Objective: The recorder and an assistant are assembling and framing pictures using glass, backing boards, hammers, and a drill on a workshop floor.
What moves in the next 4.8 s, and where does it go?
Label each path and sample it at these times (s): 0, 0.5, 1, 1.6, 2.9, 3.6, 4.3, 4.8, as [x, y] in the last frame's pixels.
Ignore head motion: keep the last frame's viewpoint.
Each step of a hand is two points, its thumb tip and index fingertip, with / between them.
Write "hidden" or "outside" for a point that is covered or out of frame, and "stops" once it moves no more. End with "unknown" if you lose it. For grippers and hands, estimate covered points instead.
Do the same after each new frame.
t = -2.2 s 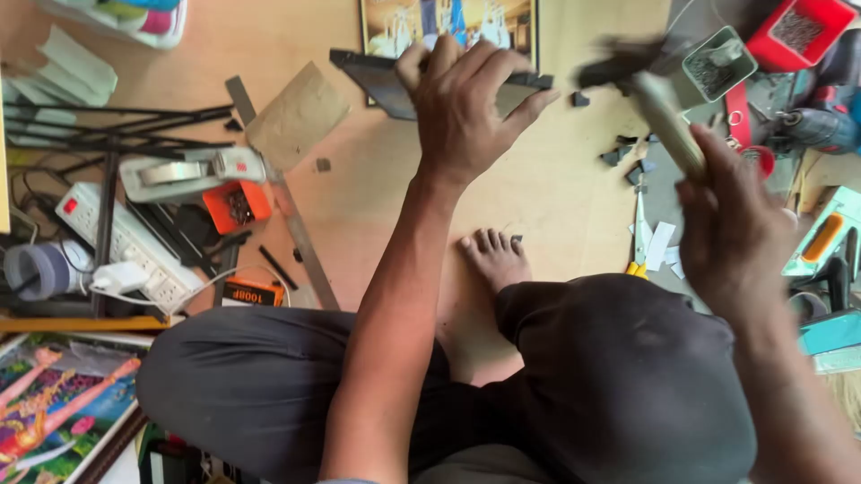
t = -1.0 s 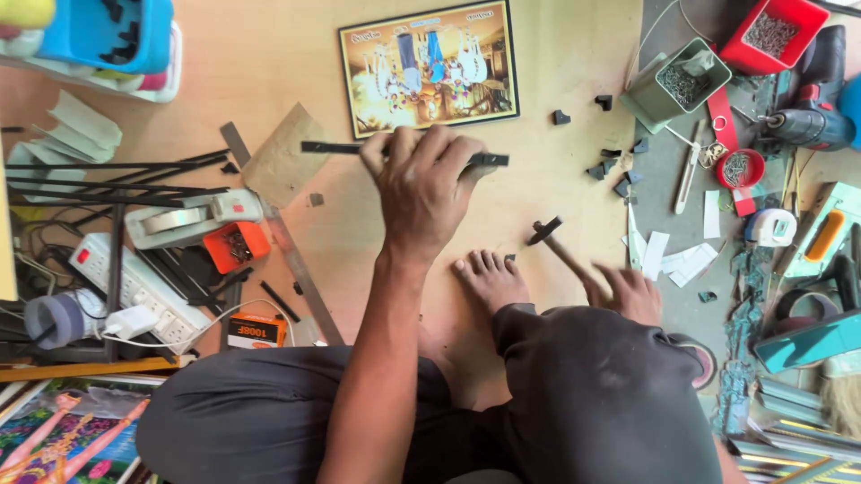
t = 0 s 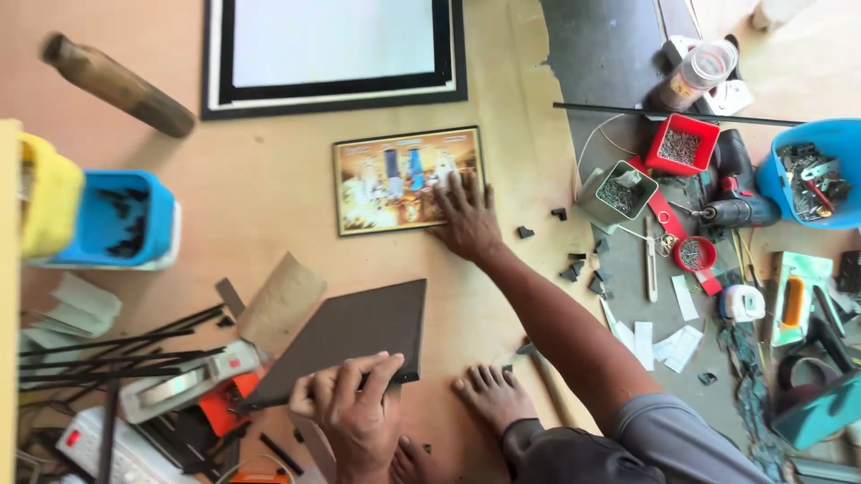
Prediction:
black-framed blue and green picture: [350, 344] [343, 337] [333, 333] [299, 350] [446, 323] [468, 306] [471, 295] [475, 296]
framed golden picture: [409, 180] [420, 165] [416, 168] [390, 190] [392, 252] stops
left hand: [390, 366]/[396, 357] [388, 359]/[390, 342] [395, 349]/[384, 331] [393, 325]/[374, 340] [371, 366]/[359, 354] [396, 345]/[387, 332] [395, 331]/[386, 319] [395, 338]/[388, 325]
right hand: [425, 232]/[433, 187] [438, 197]/[454, 159] [453, 211]/[458, 186] [429, 245]/[445, 196] [585, 202]/[581, 197] [603, 200]/[607, 196] [554, 204]/[549, 192] [390, 280]/[391, 283]

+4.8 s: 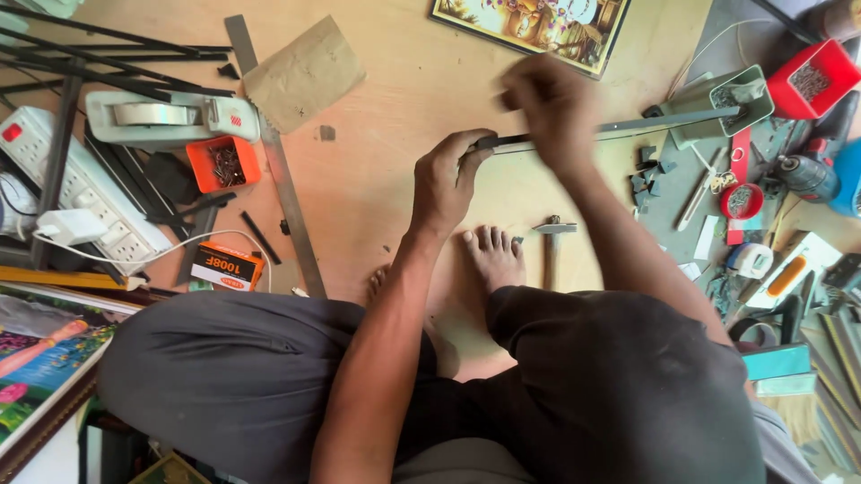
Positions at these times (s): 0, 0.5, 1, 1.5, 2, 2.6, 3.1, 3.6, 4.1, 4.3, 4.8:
wooden-handled hammer: [550, 261] [550, 261] [550, 261] [550, 261] [550, 261] [550, 261] [550, 261] [582, 243] [601, 168] [596, 154] [570, 149]
black-framed blue and green picture: [605, 130] [584, 123] [594, 125] [597, 129] [603, 124] [619, 129] [611, 118] [616, 120] [615, 123] [609, 123] [610, 117]
left hand: [486, 147]/[486, 130] [483, 133]/[484, 117] [486, 134]/[490, 122] [489, 142]/[491, 131] [486, 137]/[485, 130] [500, 139]/[498, 129] [501, 130]/[497, 121] [498, 134]/[495, 126] [500, 130]/[499, 122] [500, 132]/[496, 123] [498, 131]/[493, 114]
right hand: [513, 77]/[511, 82] [595, 50]/[586, 54] [503, 122]/[507, 128] [494, 132]/[503, 135] [552, 201]/[568, 194] [604, 268]/[630, 239] [582, 297]/[592, 268] [596, 276]/[607, 263] [630, 212]/[636, 177] [630, 198]/[637, 166] [604, 195]/[606, 159]

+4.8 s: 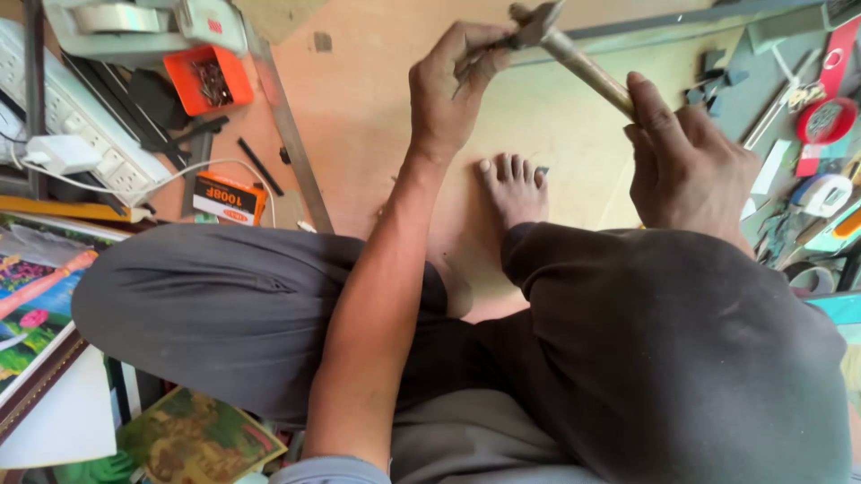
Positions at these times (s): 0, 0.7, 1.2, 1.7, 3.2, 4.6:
wooden-handled hammer: [595, 75] [614, 101] [641, 209] [601, 218] stops
black-framed blue and green picture: [646, 30] [643, 38] [731, 12] [433, 29] [388, 23] [411, 30]
left hand: [507, 54]/[502, 33] [488, 71]/[485, 58] [603, 33]/[630, 2] [416, 21]/[437, 1] [533, 91]/[506, 55] [533, 70]/[543, 47]
right hand: [630, 129]/[635, 81] [643, 156]/[657, 115] [652, 244]/[673, 221] [668, 130]/[692, 118] [536, 88]/[523, 56] outside

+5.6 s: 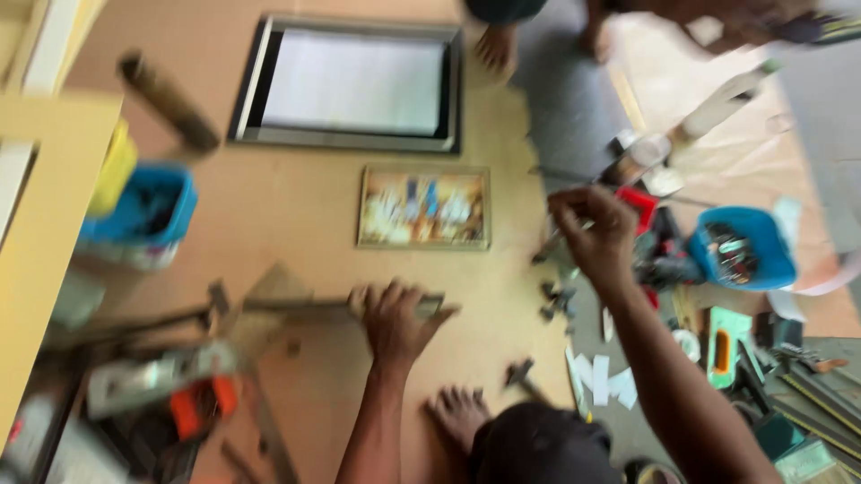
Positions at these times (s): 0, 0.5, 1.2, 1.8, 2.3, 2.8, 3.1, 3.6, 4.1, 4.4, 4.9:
wooden-handled hammer: [534, 390] [534, 390] [534, 390] [534, 390] [534, 390] [548, 388] [546, 320] [492, 296] [538, 318] [529, 364] [535, 366]
black-framed blue and green picture: [343, 305] [337, 316] [339, 305] [332, 316] [325, 314] [324, 316] [334, 303] [335, 305] [337, 298] [325, 303] [333, 297]
left hand: [459, 306]/[423, 297] [446, 305]/[425, 303] [445, 305]/[422, 296] [437, 304]/[423, 303] [439, 302]/[417, 303] [437, 306]/[419, 302] [445, 292]/[425, 290] [446, 298]/[425, 294] [444, 293]/[416, 288] [426, 285]/[417, 284] [439, 282]/[417, 285]
right hand: [558, 203]/[556, 204] [449, 301]/[452, 297] [454, 307]/[442, 290] [438, 309]/[435, 300] [531, 355]/[533, 350] [556, 406]/[559, 387] [571, 349]/[559, 328] [539, 311]/[532, 284] [555, 328]/[560, 325] [553, 368]/[559, 351] [569, 232]/[566, 231]

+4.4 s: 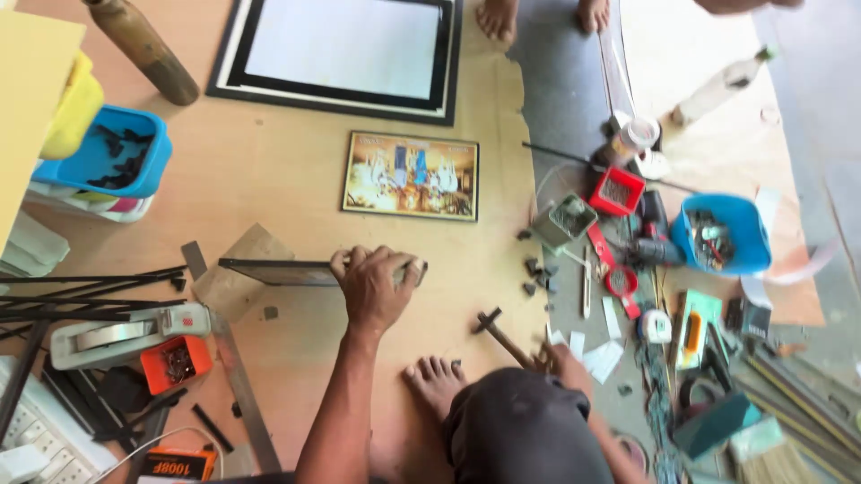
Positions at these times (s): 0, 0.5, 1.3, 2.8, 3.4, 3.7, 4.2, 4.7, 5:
black-framed blue and green picture: [316, 273] [325, 268] [371, 218] [411, 320] [399, 300] [398, 302] [401, 305] [405, 317] [396, 313]
grey-green nail container: [565, 222] [565, 222] [565, 222] [570, 234] [605, 286] [593, 308] [591, 298] stops
left hand: [421, 262]/[411, 261] [433, 260]/[411, 263] [331, 215]/[314, 210] [354, 345]/[348, 339] [349, 326]/[342, 317] [348, 324]/[340, 320] [348, 337]/[347, 322] [333, 332]/[346, 331] [329, 331]/[330, 326]
right hand: [535, 356]/[541, 340] [562, 224]/[559, 223] [644, 404]/[634, 373] [582, 243]/[582, 242] [604, 281]/[605, 284] [597, 293]/[600, 290] [595, 282]/[600, 279] stops

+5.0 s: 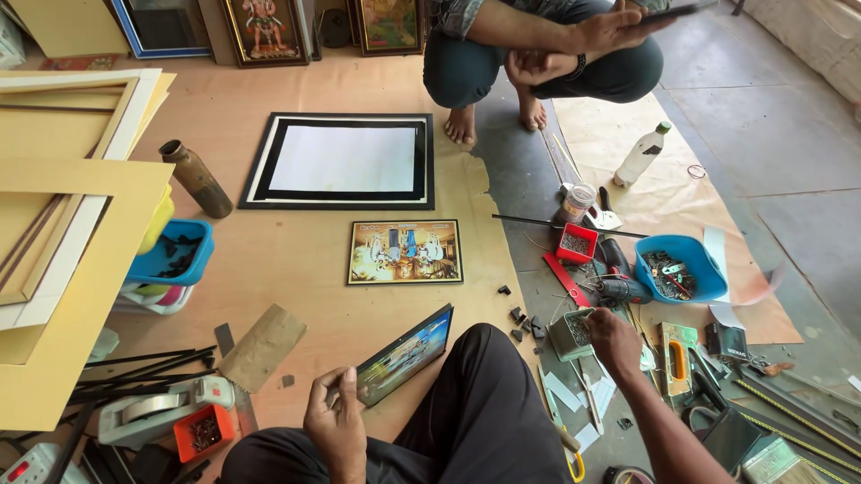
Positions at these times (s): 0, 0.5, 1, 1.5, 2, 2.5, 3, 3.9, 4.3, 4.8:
black-framed blue and green picture: [404, 355] [418, 343] [420, 358] [386, 379] [387, 397] [403, 407] [431, 385] [428, 371] [397, 387] [396, 385]
left hand: [350, 374]/[351, 372] [334, 400]/[330, 389] [337, 411]/[341, 400] [335, 407]/[335, 391] [339, 408]/[348, 392] [357, 431]/[357, 420] [346, 424]/[345, 414] [346, 406]/[345, 407] [343, 411]/[340, 408] [340, 409]/[336, 407]
right hand: [582, 324]/[589, 324] [353, 395]/[356, 374] [323, 375]/[331, 367] [475, 286]/[471, 304] [387, 374]/[389, 377] [361, 417]/[371, 416] [334, 414]/[347, 409] [346, 404]/[354, 400] [513, 336]/[514, 333] [531, 429]/[535, 407]

